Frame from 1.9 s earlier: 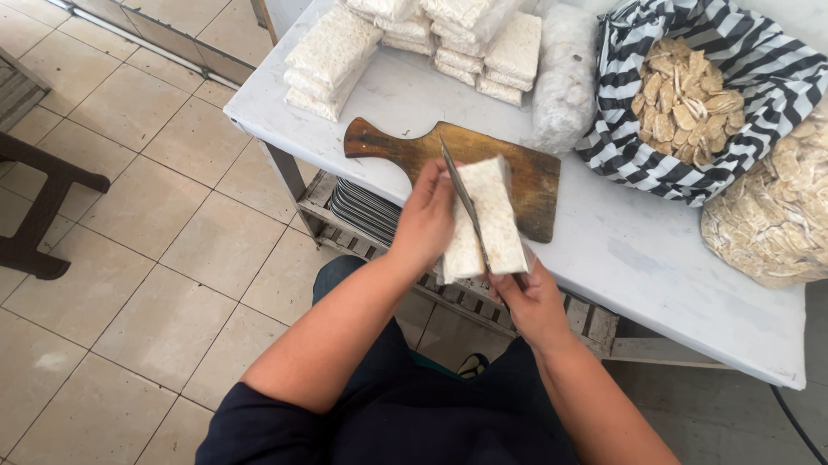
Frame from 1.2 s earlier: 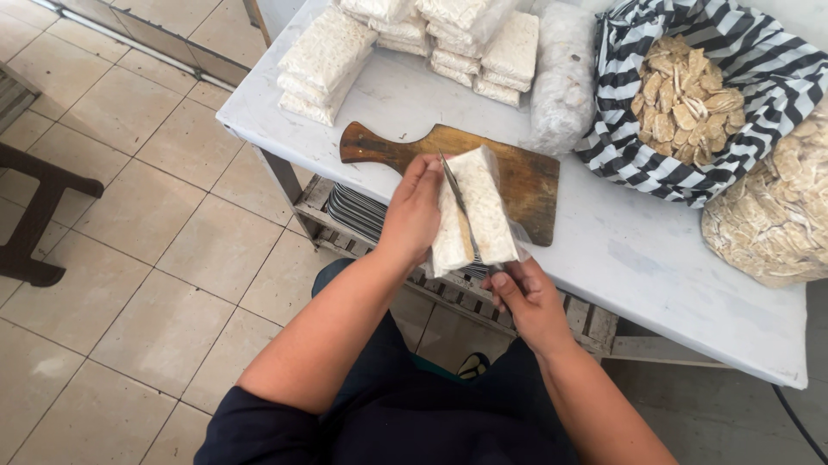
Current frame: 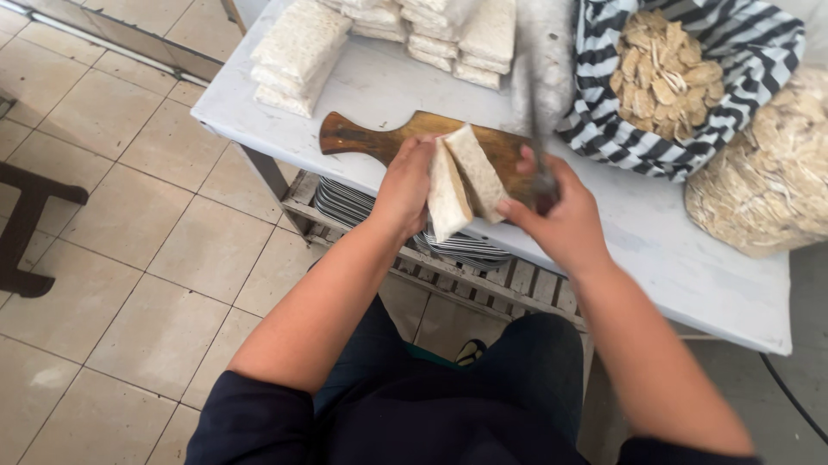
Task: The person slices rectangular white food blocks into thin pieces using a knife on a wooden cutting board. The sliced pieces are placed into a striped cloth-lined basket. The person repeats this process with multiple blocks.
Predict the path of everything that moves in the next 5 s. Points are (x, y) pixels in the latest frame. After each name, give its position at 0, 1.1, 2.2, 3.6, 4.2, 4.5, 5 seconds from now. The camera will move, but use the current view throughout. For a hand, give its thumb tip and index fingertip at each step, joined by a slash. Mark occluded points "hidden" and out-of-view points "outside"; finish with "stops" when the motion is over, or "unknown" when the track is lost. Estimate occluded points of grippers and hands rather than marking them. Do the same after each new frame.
knife with dark wooden handle: (536, 129) (517, 89) (565, 115) (551, 116) (570, 102) (581, 123) (582, 167)
white tempeh block half: (446, 194) (405, 172) (415, 114) (420, 152) stops
white tempeh block half: (479, 172) (513, 179) (547, 191) (485, 198) (469, 178) (445, 168) (490, 128)
clear plastic wrapper: (466, 187) (497, 149) (498, 157) (498, 146) (506, 174) (498, 198) (499, 230)
left hand: (429, 140)/(446, 134) (476, 170)/(485, 99) (409, 91)/(411, 59) (492, 206)/(495, 163) (485, 203)/(468, 166) (455, 157)/(445, 136) (505, 137)/(479, 92)
right hand: (500, 206)/(526, 151) (507, 176)/(519, 127) (542, 191)/(548, 149) (521, 163)/(518, 148) (522, 169)/(533, 145) (540, 201)/(544, 169) (546, 259)/(542, 225)

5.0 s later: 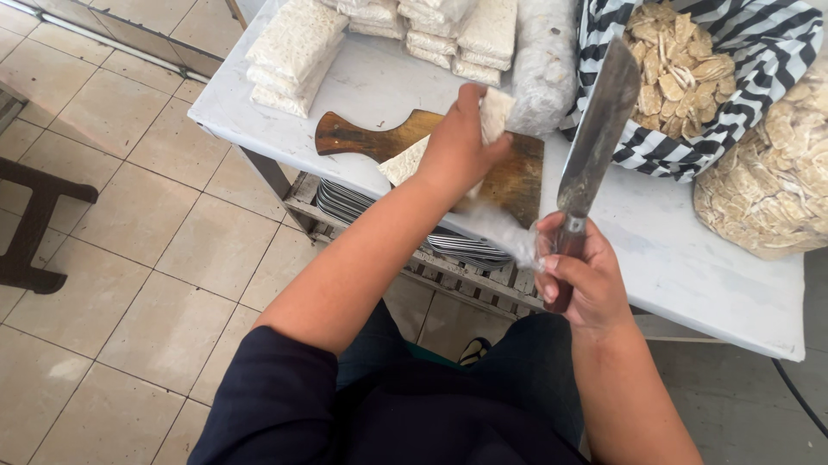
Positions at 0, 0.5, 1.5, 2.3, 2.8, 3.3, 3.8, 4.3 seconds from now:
knife with dark wooden handle: (589, 168) (651, 161) (581, 100) (603, 43) (614, 38) (590, 39) (598, 15) (621, 18)
white tempeh block half: (489, 129) (488, 159) stops
clear plastic wrapper: (502, 232) (530, 248) (503, 116) (541, 94) (532, 94) (531, 86) (533, 82) (546, 78)
clear bag stuffed with plastic wrappers: (546, 67) (546, 67) (546, 67) (546, 67) (558, 32) (558, 23) (552, 13) (565, 23)
left hand: (509, 136)/(482, 90) (522, 183)/(516, 144) (500, 122)/(490, 100) (525, 103)/(524, 75) (529, 84)/(527, 83) (527, 72)/(518, 71) (541, 78)/(512, 58) (545, 56)/(532, 60)
right hand: (550, 264)/(546, 228) (597, 241)/(594, 207) (533, 149)/(568, 126) (559, 92)/(581, 73) (544, 90)/(605, 58) (535, 73)/(597, 45) (555, 71)/(592, 47) (557, 76)/(599, 57)

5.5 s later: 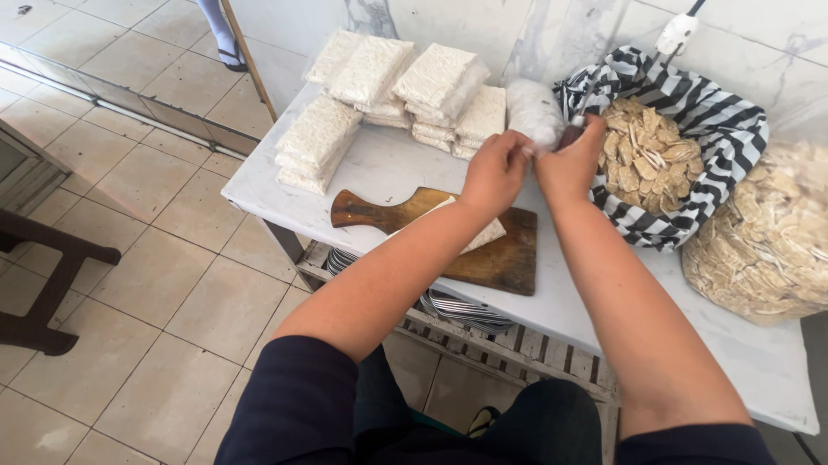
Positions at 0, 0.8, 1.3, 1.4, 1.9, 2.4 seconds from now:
knife with dark wooden handle: (576, 116) (575, 134) (569, 150) (545, 187) (531, 272) (514, 277)
white tempeh block half: (424, 216) (424, 216) (424, 216) (424, 216) (442, 223) (443, 225)
white tempeh block half: (476, 236) (476, 236) (476, 236) (476, 236) (473, 245) (463, 248)
clear bag stuffed with plastic wrappers: (533, 114) (539, 128) (536, 157) stops
left hand: (525, 151)/(526, 145) (528, 172)/(528, 165) (509, 203)/(518, 187) (500, 208)/(497, 187) (459, 267)/(444, 217) (452, 269)/(436, 213)
right hand: (525, 137)/(587, 112) (534, 160)/(592, 126) (552, 209)/(576, 172) (544, 246)/(560, 207) (543, 317)/(541, 285) (520, 320)/(518, 290)

